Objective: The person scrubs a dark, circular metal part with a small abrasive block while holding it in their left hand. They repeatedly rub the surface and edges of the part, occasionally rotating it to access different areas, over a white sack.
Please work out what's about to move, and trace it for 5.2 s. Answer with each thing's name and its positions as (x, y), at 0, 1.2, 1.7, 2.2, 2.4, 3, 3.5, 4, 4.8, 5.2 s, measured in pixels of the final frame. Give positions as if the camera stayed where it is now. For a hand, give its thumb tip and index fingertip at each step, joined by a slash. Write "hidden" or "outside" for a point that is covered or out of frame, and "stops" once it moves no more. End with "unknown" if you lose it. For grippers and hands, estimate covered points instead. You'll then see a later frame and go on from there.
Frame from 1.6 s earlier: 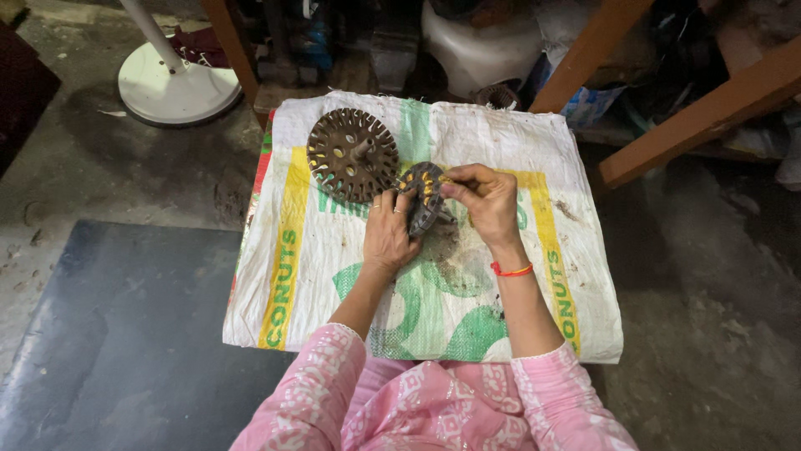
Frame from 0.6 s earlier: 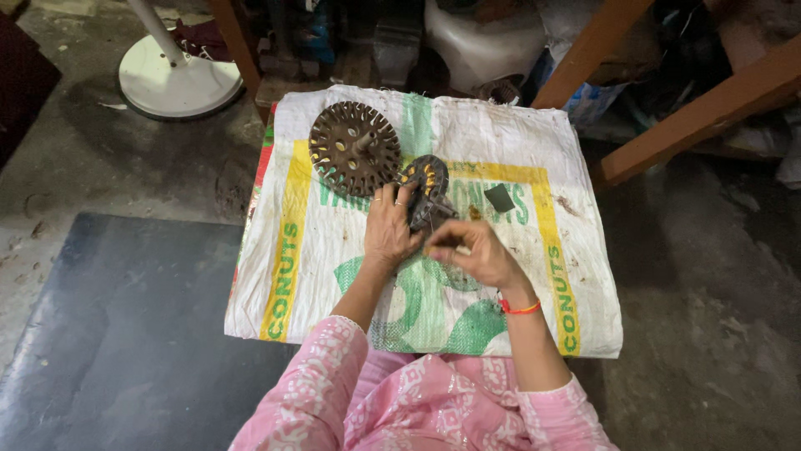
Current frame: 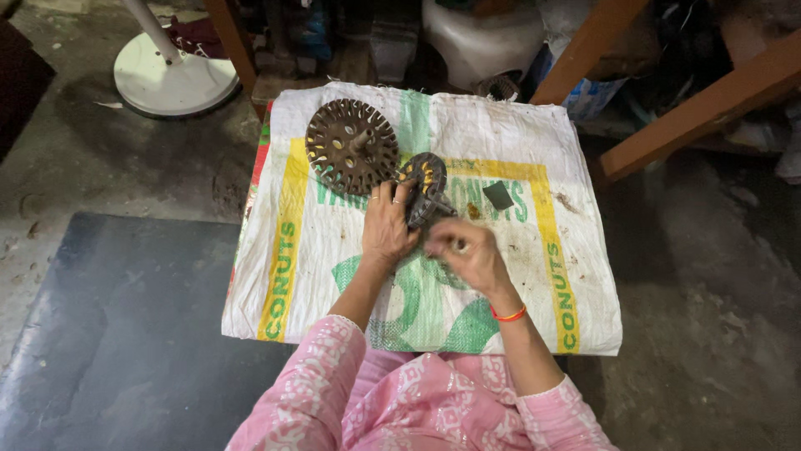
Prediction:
right hand: (429, 247)/(431, 240) (474, 217)/(476, 216) (444, 209)/(440, 204) (450, 177)/(448, 183) (442, 191)/(438, 196) (446, 222)/(440, 218) (463, 184)/(459, 173) (448, 207)/(450, 211) (453, 173)/(452, 174) (495, 209)/(498, 216)

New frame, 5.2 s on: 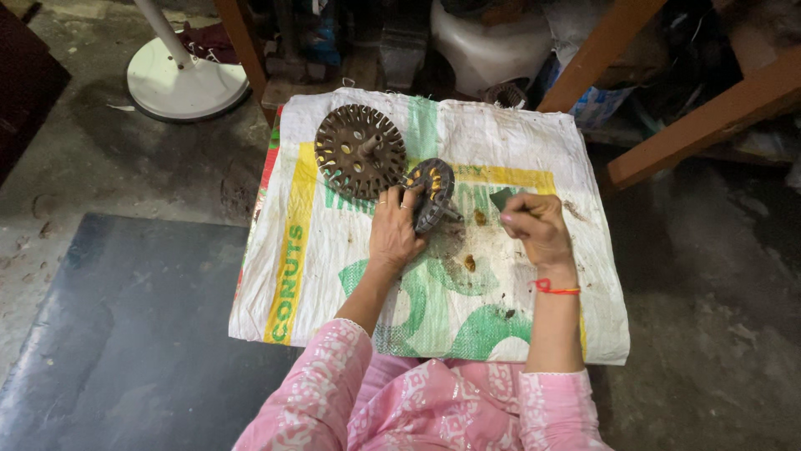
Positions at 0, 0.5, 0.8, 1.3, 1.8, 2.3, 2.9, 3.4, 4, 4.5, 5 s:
right hand: (505, 218)/(509, 225) (476, 205)/(466, 185) (456, 217)/(455, 222) (463, 198)/(460, 202) (486, 241)/(485, 243) (471, 189)/(465, 180) (454, 190)/(450, 195) (474, 184)/(469, 188) (442, 175)/(439, 180) (474, 237)/(473, 237) (487, 179)/(487, 170)

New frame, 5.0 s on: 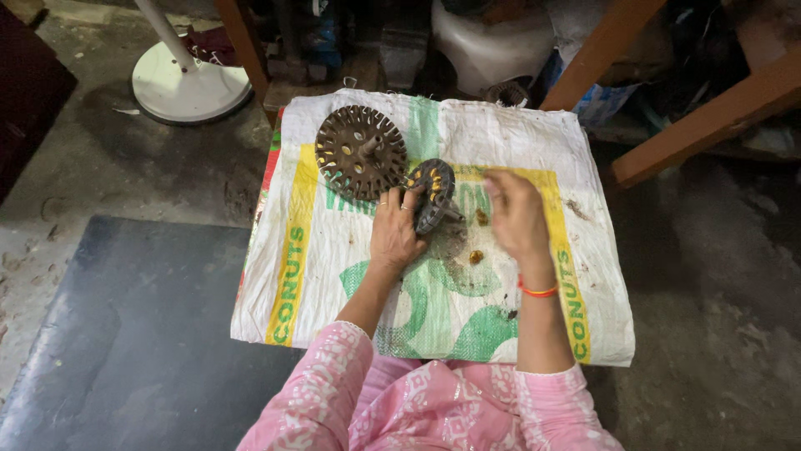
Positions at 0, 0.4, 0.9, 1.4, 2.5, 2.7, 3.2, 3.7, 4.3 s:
right hand: (487, 178)/(487, 169) (460, 205)/(459, 211) (467, 203)/(465, 201) (506, 204)/(504, 205) (460, 191)/(463, 195) (462, 190)/(464, 195) (460, 188)/(465, 191) (447, 206)/(461, 206) (478, 214)/(482, 214)

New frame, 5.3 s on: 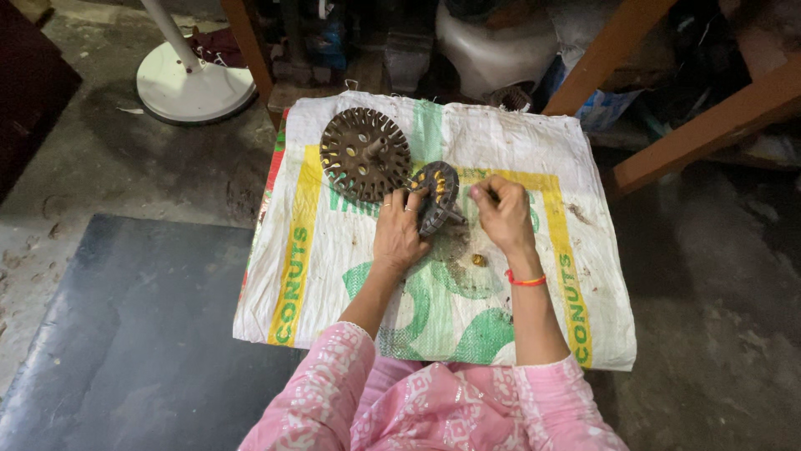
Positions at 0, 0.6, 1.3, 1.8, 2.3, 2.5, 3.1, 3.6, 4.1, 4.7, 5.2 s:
left hand: (424, 241)/(423, 189) (424, 241)/(424, 188) (426, 236)/(424, 187) (425, 243)/(423, 188) (426, 238)/(422, 188) (423, 238)/(424, 188) (421, 238)/(423, 188) (436, 223)/(425, 179) (425, 235)/(423, 182) stops
right hand: (474, 190)/(473, 198) (493, 211)/(496, 208) (513, 199)/(516, 196) (463, 212)/(464, 191) (461, 193)/(462, 195) (461, 194)/(464, 195) (455, 187)/(458, 194) (455, 175)/(459, 178) (453, 179)/(460, 181) (465, 199)/(469, 201) (493, 205)/(497, 205)

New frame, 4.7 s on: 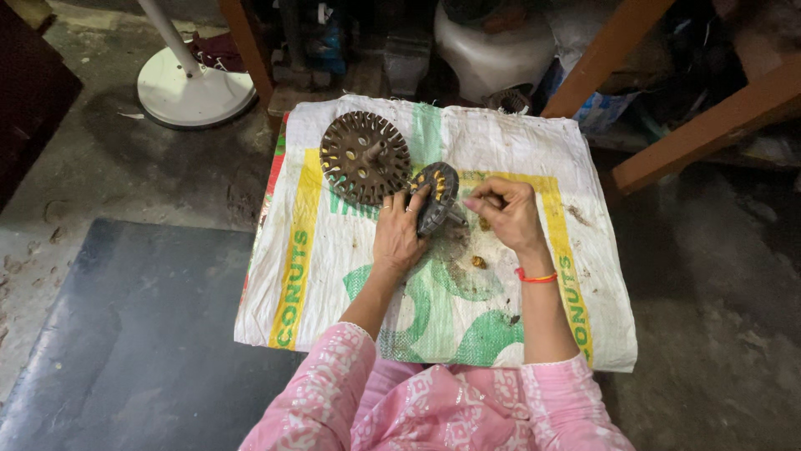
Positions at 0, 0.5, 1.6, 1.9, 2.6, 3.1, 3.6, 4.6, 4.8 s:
right hand: (465, 201)/(470, 203) (494, 208)/(498, 209) (465, 182)/(468, 189) (456, 218)/(472, 225) (491, 209)/(493, 212) (466, 184)/(475, 174) (448, 188)/(449, 191) (486, 254)/(484, 251) (516, 222)/(514, 221)

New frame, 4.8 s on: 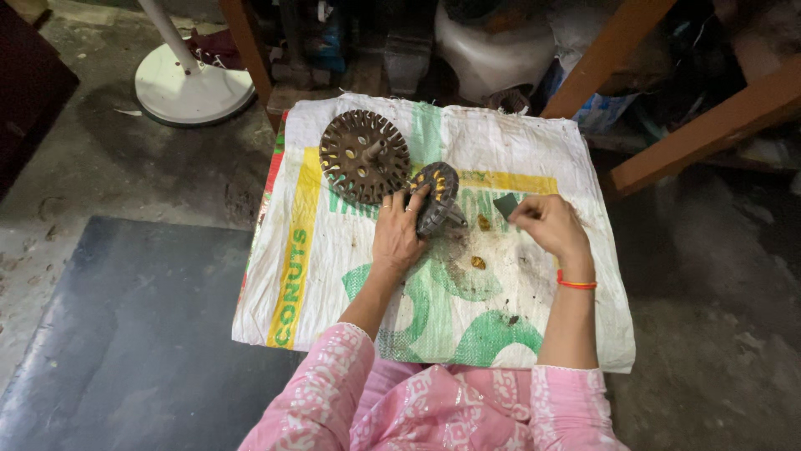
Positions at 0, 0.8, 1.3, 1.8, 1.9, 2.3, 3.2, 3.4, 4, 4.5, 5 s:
left hand: (426, 237)/(424, 183) (421, 241)/(426, 184) (421, 239)/(424, 182) (426, 241)/(424, 187) (432, 239)/(424, 187) (443, 243)/(423, 191) (437, 238)/(422, 191) stops
right hand: (517, 221)/(514, 220) (472, 189)/(480, 194) (452, 183)/(458, 190) (455, 190)/(469, 196) (466, 194)/(472, 193) (465, 192)/(472, 195) (487, 220)/(490, 219) (500, 178)/(505, 184) (514, 205)/(515, 208) (452, 215)/(463, 207) (478, 207)/(483, 214)

